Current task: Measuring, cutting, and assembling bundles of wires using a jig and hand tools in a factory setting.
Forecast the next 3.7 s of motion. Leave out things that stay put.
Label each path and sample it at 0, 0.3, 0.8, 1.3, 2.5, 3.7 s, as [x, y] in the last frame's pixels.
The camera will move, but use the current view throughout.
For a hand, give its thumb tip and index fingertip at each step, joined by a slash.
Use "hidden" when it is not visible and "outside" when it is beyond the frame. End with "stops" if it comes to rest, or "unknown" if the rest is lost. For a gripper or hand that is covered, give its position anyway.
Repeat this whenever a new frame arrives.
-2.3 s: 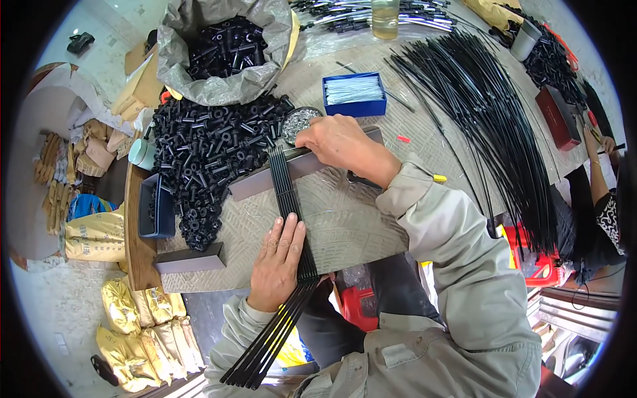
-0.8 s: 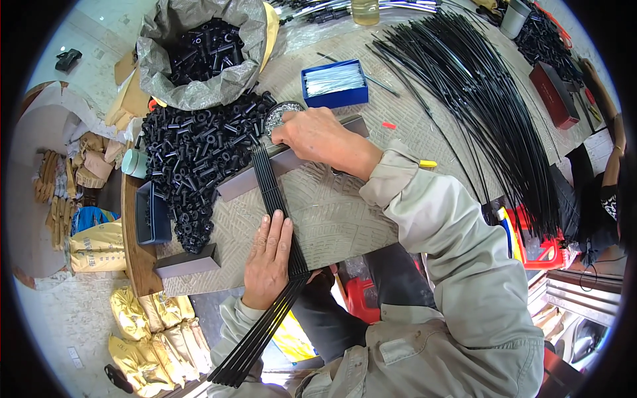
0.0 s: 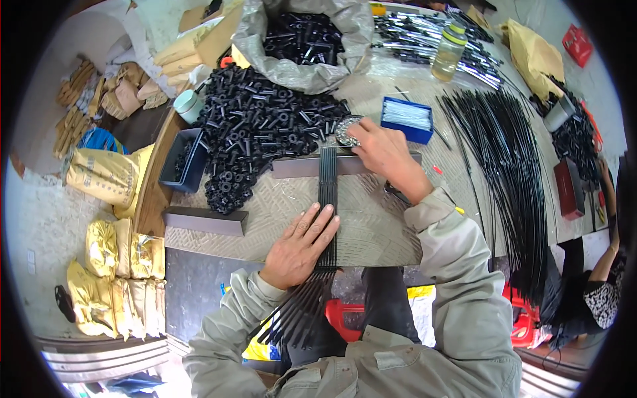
bundle of black umbrella ribs: [325, 254] [328, 252] [326, 258] [327, 267] stops
left hand: [335, 261]/[334, 218] [338, 266]/[336, 219] [343, 276]/[340, 224] [345, 289]/[337, 234] [335, 272]/[334, 233] [343, 282]/[336, 232]
right hand: [357, 142]/[355, 140] [358, 146]/[358, 145] [406, 116]/[406, 114] [412, 108]/[411, 109] [360, 149]/[354, 152] [354, 150]/[349, 152]

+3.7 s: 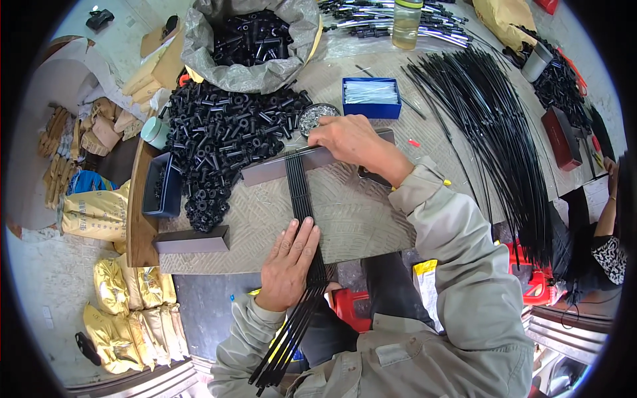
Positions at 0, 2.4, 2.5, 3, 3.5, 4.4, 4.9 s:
bundle of black umbrella ribs: [315, 269] hidden hidden [317, 269] [317, 257] [318, 234] [318, 232]
thin silver wire: [304, 150] [304, 151] [303, 151] [296, 151] [288, 153] [286, 147] [297, 145]
right hand: [321, 141]/[316, 143] [326, 144]/[321, 141] [325, 144]/[320, 142] [314, 144]/[311, 140] [335, 111]/[334, 108] [380, 81]/[380, 81] [379, 78]/[380, 78]

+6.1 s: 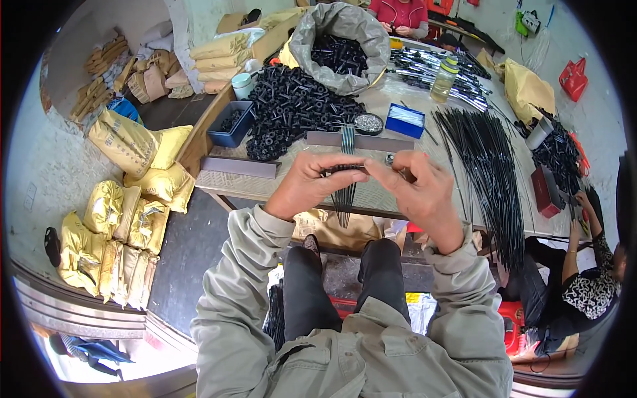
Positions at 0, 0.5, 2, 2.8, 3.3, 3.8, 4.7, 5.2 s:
bundle of black umbrella ribs: [344, 196] [342, 199] [338, 257] [352, 296] [339, 278] [328, 268] [333, 295] [346, 328]
thin silver wire: [348, 127] [344, 127] hidden [348, 287] [335, 236] [327, 234] [331, 235] [349, 243]
thin silver wire: [363, 166] [350, 170] hidden [352, 290] [335, 241] [328, 238] [332, 241] [351, 247]
black plastic notched sleeve: hidden hidden hidden hidden hidden hidden [342, 101] [360, 206]
left hand: [357, 176]/[366, 159] [359, 194]/[359, 164] [339, 276]/[337, 262] [347, 293]/[359, 286] [340, 246]/[348, 250] [329, 239]/[337, 245] [334, 243]/[341, 252] [354, 248]/[360, 252]
right hand: [389, 172]/[377, 162] [374, 176]/[364, 160] [348, 322]/[344, 317] [352, 311]/[341, 306] [347, 209]/[326, 212] [353, 74]/[346, 73] [340, 109]/[343, 100] [362, 202]/[354, 191]

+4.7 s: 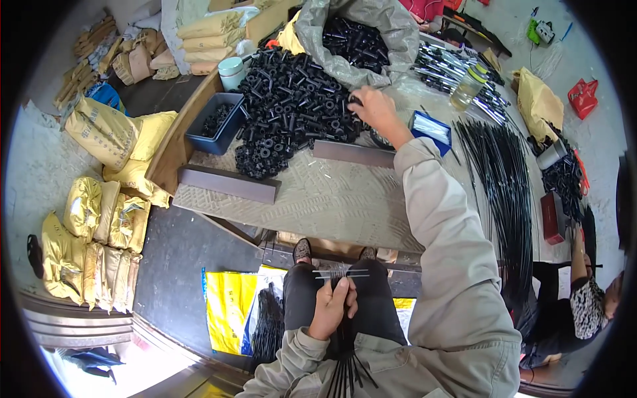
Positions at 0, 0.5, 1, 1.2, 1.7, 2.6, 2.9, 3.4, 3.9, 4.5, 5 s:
bundle of black umbrella ribs: [344, 338] [358, 370] [370, 373] [373, 371] stops
thin silver wire: [340, 271] [363, 282] [379, 291] [382, 294] [386, 313] [386, 311] [382, 310] [370, 304] [374, 307] [373, 303] [366, 308]
thin silver wire: [342, 277] [364, 286] [381, 297] [384, 299] [387, 318] [387, 316] [383, 315] [370, 309] [374, 311] [373, 308] [365, 310]
black plastic runner tube: hidden [412, 240] [419, 266] [414, 261] [393, 275] [383, 288] [383, 283] [413, 311] [417, 314] [389, 314] [377, 326]
black plastic notched sleeve: [354, 100] [385, 251] [392, 282] [388, 280] [374, 298] [372, 310] [365, 312] [352, 302] [356, 302] [355, 303] [343, 306]
left hand: [345, 280]/[351, 289] [369, 289]/[373, 289] [361, 298]/[370, 299] [365, 306]/[367, 304] [371, 325]/[364, 305] [371, 324]/[362, 315] [368, 322]/[358, 308] [357, 318]/[347, 304] [362, 320]/[352, 306] [357, 320]/[346, 307] [346, 324]/[338, 309]
right hand: [351, 110]/[356, 99] [389, 248]/[379, 233] [396, 279]/[384, 267] [391, 277]/[381, 269] [372, 296]/[368, 288] [366, 313]/[368, 302] [371, 294]/[372, 297] [398, 302]/[385, 303] [401, 304]/[391, 299] [364, 325]/[364, 314] [356, 325]/[356, 320]

